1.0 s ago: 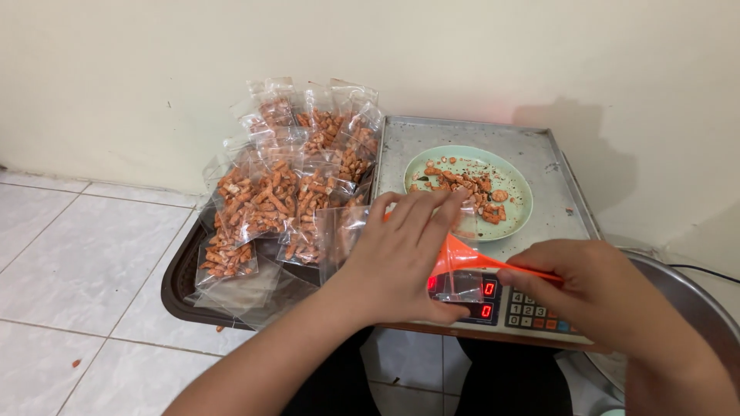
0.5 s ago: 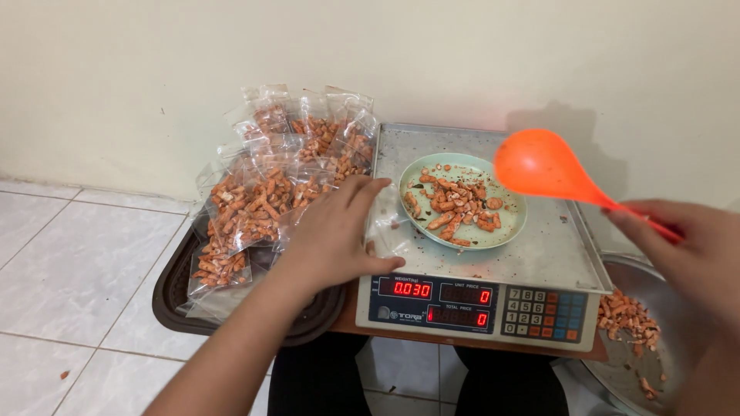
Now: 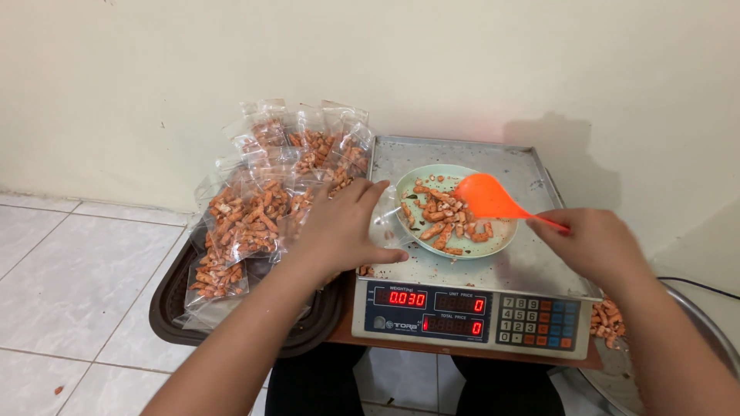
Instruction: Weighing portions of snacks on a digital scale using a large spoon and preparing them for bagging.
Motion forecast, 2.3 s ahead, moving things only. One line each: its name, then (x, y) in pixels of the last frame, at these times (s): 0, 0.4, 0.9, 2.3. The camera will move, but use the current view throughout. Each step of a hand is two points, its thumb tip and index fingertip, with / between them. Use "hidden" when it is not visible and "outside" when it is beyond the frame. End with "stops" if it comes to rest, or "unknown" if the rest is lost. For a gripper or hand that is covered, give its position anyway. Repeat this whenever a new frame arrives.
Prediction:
orange plastic spoon: (499, 202) (508, 191) (500, 174) (493, 186)
clear plastic bag: (356, 216) (376, 211) (386, 206) (380, 212)
portion of orange snack sticks: (449, 215) (443, 216) (438, 221) (429, 216)
left hand: (407, 258)/(385, 182) (429, 244)/(402, 172) (444, 225)/(411, 157) (448, 229)/(418, 164)
right hand: (532, 220)/(533, 227) (545, 209)/(536, 222) (536, 213)/(543, 203) (534, 222)/(532, 249)

